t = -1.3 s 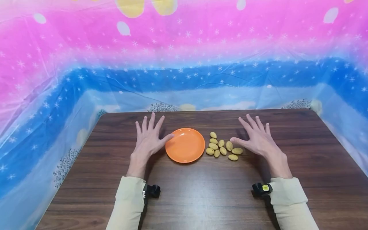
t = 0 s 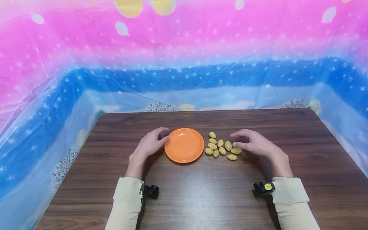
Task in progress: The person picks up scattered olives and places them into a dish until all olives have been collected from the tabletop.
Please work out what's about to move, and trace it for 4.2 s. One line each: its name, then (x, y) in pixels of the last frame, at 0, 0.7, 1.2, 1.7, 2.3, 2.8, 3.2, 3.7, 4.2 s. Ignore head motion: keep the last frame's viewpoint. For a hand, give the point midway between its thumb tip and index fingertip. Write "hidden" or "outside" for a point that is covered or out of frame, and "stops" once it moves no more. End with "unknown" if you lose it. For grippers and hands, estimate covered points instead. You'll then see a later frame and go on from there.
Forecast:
yellow-green olive: (236, 151) (236, 151) (236, 150) (235, 150) (234, 146) (228, 140) (221, 138) (210, 135) (200, 133)
right hand: (226, 139) (227, 144) (230, 149) (229, 148) (228, 144) (222, 140) (216, 137) (206, 135) (196, 133)

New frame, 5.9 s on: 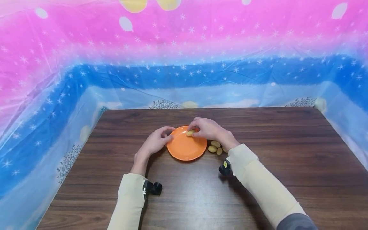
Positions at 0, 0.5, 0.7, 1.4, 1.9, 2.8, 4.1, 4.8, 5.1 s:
right hand: (186, 133) (187, 133) (188, 132) (194, 133) (200, 136) (209, 142) (225, 148) (227, 152) (228, 153)

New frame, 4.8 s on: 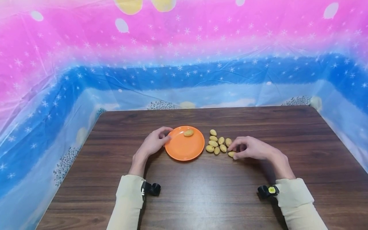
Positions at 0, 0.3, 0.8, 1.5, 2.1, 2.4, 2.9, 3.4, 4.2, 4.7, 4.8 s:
yellow-green olive: (232, 154) (232, 154) (231, 152) (221, 146) (214, 143) (209, 140) (203, 138) (199, 136) (196, 138) stops
right hand: (225, 152) (225, 153) (224, 151) (215, 145) (208, 143) (204, 140) (197, 137) (194, 136) stops

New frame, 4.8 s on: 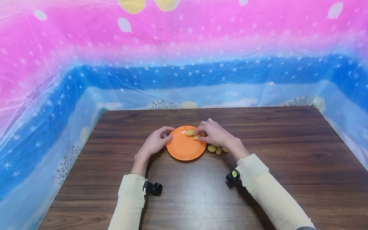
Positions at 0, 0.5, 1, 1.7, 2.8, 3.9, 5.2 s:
right hand: (193, 136) (197, 135) (202, 138) (211, 138) (219, 139) (225, 140) (225, 140)

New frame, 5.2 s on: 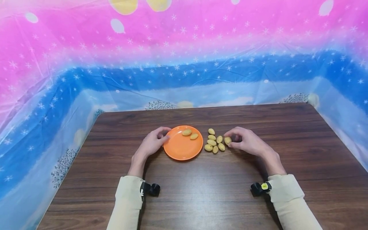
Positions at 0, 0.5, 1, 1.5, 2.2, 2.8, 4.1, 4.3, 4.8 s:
yellow-green olive: (228, 141) (226, 140) (223, 140) (217, 140) (207, 138) (198, 142) stops
right hand: (221, 139) (220, 139) (217, 139) (212, 139) (201, 137) (192, 140) (194, 138) (196, 137) (202, 138)

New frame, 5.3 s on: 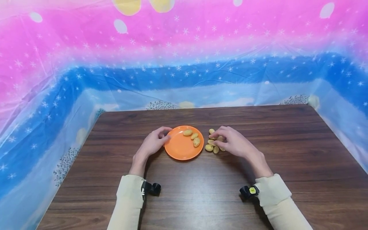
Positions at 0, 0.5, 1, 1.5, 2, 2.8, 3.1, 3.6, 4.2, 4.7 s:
right hand: (207, 139) (210, 140) (216, 137) (216, 137) (216, 137) (216, 138) (215, 139) (215, 139) (214, 137) (209, 134)

